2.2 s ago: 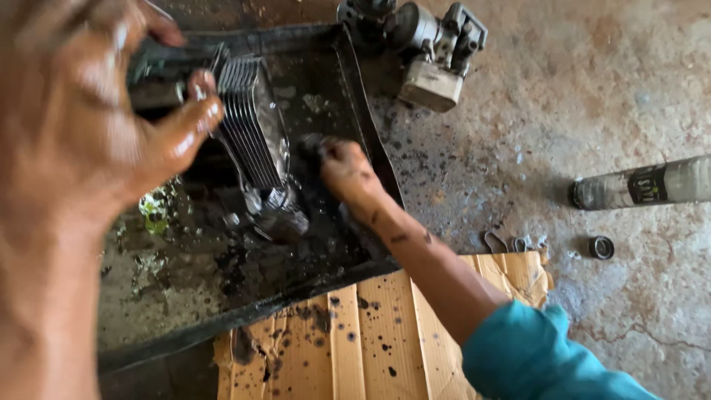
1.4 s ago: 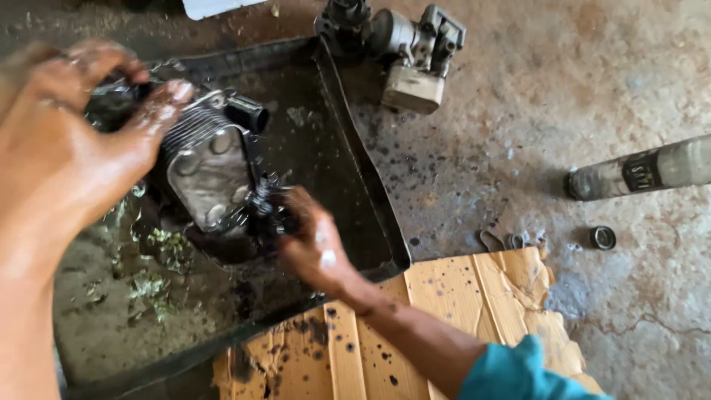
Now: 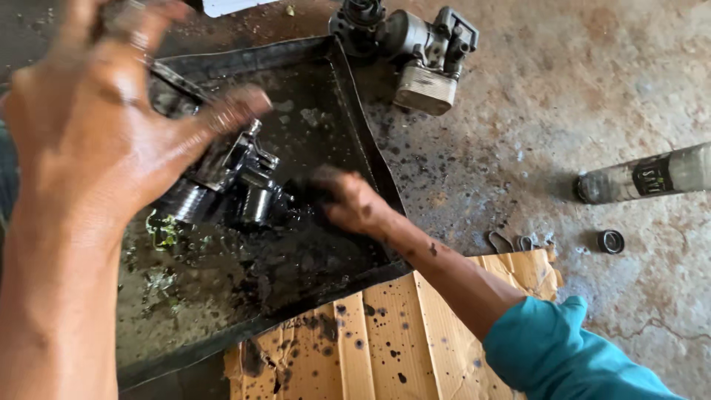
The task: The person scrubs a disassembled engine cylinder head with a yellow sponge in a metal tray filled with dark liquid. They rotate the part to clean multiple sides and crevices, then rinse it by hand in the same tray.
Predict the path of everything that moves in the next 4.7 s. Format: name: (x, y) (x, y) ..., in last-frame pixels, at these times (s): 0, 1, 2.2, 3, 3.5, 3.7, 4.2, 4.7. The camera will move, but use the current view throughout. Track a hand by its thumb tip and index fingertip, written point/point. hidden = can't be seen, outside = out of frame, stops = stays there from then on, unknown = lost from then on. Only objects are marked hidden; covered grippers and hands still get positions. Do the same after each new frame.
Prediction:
oily finned metal engine part: (211, 156) (188, 186) (183, 180) (204, 186) (182, 190) (177, 197) (216, 190) (232, 188)
oil-blackened sponge: (311, 193) (280, 237) (284, 169) (329, 171) (189, 150) (209, 182) (237, 192) (265, 183)
left hand: (250, 102)/(169, 18) (143, 75)/(164, 66) (52, 93)/(89, 112) (135, 133)/(81, 68) (120, 134)/(137, 84) (59, 116)/(142, 77) (140, 117)/(192, 82) (157, 106)/(188, 72)
right hand: (328, 200)/(304, 178) (284, 254)/(282, 218) (299, 186)/(300, 155) (336, 203)/(328, 167) (221, 194)/(196, 140) (217, 202)/(195, 168) (242, 207)/(212, 169) (260, 190)/(256, 138)

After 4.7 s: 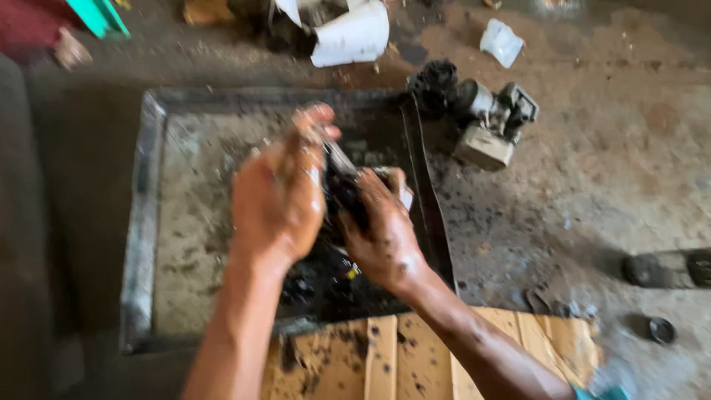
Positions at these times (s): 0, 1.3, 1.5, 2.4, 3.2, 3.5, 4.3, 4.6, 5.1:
oily finned metal engine part: (333, 194) (310, 176) (328, 159) (318, 162) (324, 168) (302, 161) (253, 212) (255, 204) (259, 199)
oil-blackened sponge: (350, 200) (373, 217) (387, 214) (315, 109) (338, 133) (336, 139) (294, 170) (254, 202) (239, 220)
left hand: (309, 131)/(323, 114) (330, 184)/(269, 108) (323, 137)/(283, 89) (292, 152)/(263, 111) (299, 160)/(259, 131) (309, 167)/(242, 138) (276, 202)/(155, 188) (242, 200)/(207, 163) (238, 184)/(186, 172)
right hand: (344, 205)/(352, 165) (371, 233)/(367, 205) (380, 217)/(383, 194) (321, 129)/(312, 88) (366, 159)/(338, 125) (354, 155)/(333, 138) (305, 180)/(296, 162) (265, 203)/(251, 186) (236, 223)/(214, 210)

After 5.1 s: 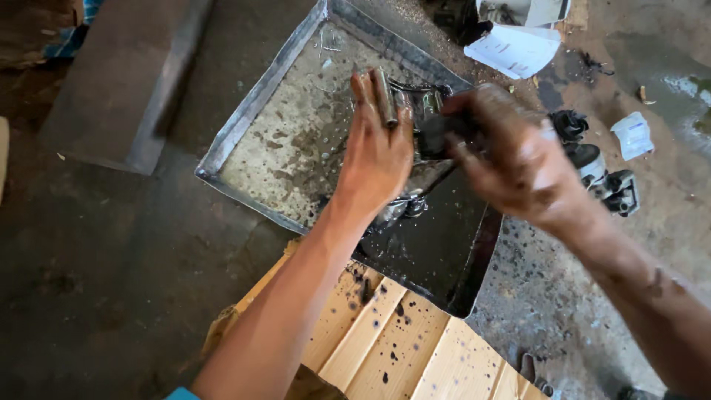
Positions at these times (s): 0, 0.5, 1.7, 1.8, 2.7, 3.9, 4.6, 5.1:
oily finned metal engine part: (417, 139) (448, 138) (453, 125) (440, 122) (484, 129) (440, 130) (462, 109) (458, 98)
oil-blackened sponge: (444, 133) (484, 115) (542, 148) (511, 175) (522, 132) (474, 187) (495, 134) (488, 89)
left hand: (411, 116)/(381, 81) (464, 124)/(409, 71) (458, 81)/(444, 58) (434, 64)/(414, 38) (517, 70)/(450, 25) (428, 81)/(410, 82) (509, 58)/(489, 16) (492, 41)/(477, 34)
right hand: (441, 134)/(433, 113) (476, 150)/(457, 122) (544, 159)/(528, 143) (516, 175)/(509, 159) (503, 146)/(527, 116) (473, 195)/(473, 175) (490, 154)/(515, 126) (467, 108)/(496, 78)

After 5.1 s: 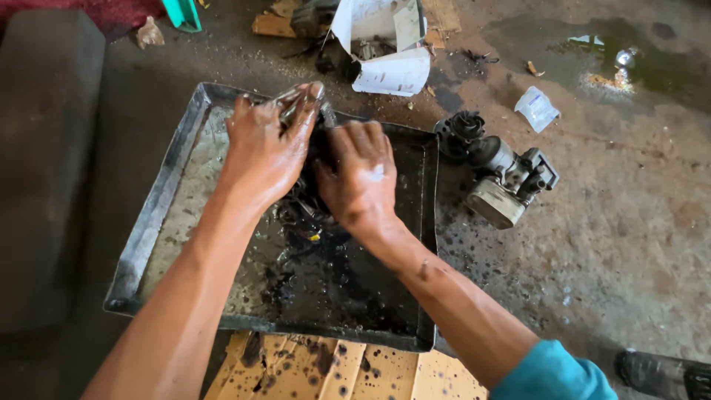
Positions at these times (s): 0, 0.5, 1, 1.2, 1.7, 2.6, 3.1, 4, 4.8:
oily finned metal engine part: (309, 161) (318, 159) (303, 163) (302, 163) (302, 157) (284, 152) (307, 163) (289, 145) (267, 139)
oil-blackened sponge: (328, 147) (339, 152) (325, 164) (325, 169) (316, 119) (372, 164) (372, 226) (287, 134) (287, 131)
left hand: (307, 109)/(305, 102) (314, 128)/(324, 99) (297, 104)/(291, 110) (281, 110)/(285, 121) (279, 105)/(286, 102) (247, 85)/(255, 98) (271, 96)/(273, 82) (265, 84)/(289, 88) (251, 84)/(279, 85)
right hand: (319, 168)/(328, 137) (333, 177)/(328, 138) (331, 179)/(322, 142) (320, 178)/(313, 148) (319, 142)/(324, 122) (367, 172)/(372, 147) (374, 256)/(371, 228) (291, 157)/(293, 123) (289, 145)/(287, 114)

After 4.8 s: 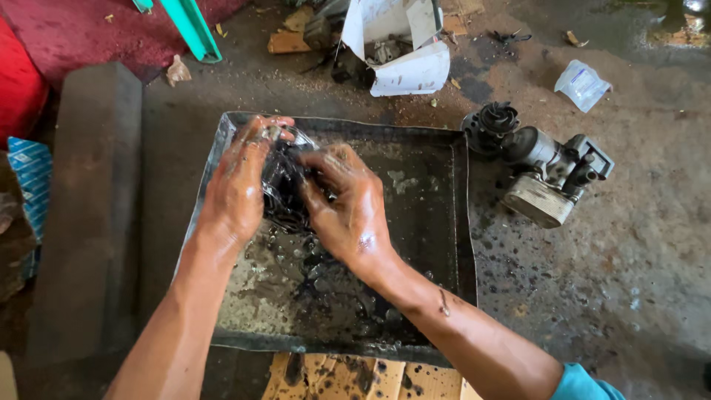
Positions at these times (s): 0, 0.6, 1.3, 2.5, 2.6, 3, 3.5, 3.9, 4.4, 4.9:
oily finned metal engine part: (287, 187) (289, 193) (304, 204) (330, 206) (320, 212) (342, 197) (310, 225) (308, 228) (309, 222) (306, 232)
oil-blackened sponge: (302, 178) (288, 181) (313, 181) (355, 191) (377, 200) (416, 224) (387, 251) (387, 246) (383, 277) (337, 180)
left hand: (263, 141)/(291, 132) (258, 161)/(284, 142) (270, 157)/(290, 139) (298, 143)/(292, 131) (323, 153)/(296, 133) (360, 176)/(323, 124) (322, 197)/(280, 145) (319, 192)/(285, 143) (318, 161)/(293, 136) (293, 163)/(288, 138)
right hand: (307, 190)/(299, 162) (301, 196)/(288, 178) (310, 184)/(302, 165) (365, 204)/(363, 189) (392, 208)/(390, 193) (407, 227)/(408, 216) (395, 259)/(380, 243) (385, 257)/(377, 232) (386, 277)/(372, 264) (341, 189)/(342, 168)

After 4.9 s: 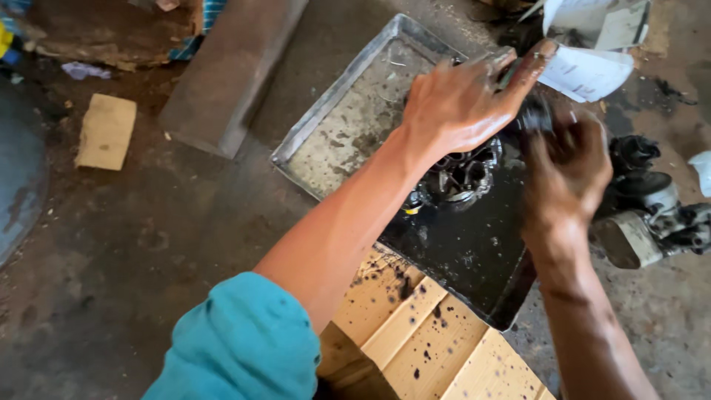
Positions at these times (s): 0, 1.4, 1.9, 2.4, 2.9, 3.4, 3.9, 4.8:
oily finned metal engine part: (467, 150) (434, 135) (437, 139) (423, 124) (422, 128) (440, 127) stops
oil-blackened sponge: (535, 120) (461, 142) (477, 86) (434, 141) (445, 139) (464, 216) (475, 147) (494, 211)
left hand: (541, 75)/(507, 52) (477, 27)/(460, 46) (464, 44)/(418, 55) (430, 55)/(431, 55) (421, 49)/(416, 48) (441, 55)/(440, 32) (466, 37)/(439, 37) (473, 36)/(431, 15)
right hand: (531, 131)/(553, 111) (458, 137)/(459, 112) (469, 110)/(473, 88) (427, 147)/(430, 106) (440, 164)/(442, 140) (469, 222)/(461, 208) (470, 142)/(474, 124) (493, 212)/(495, 198)

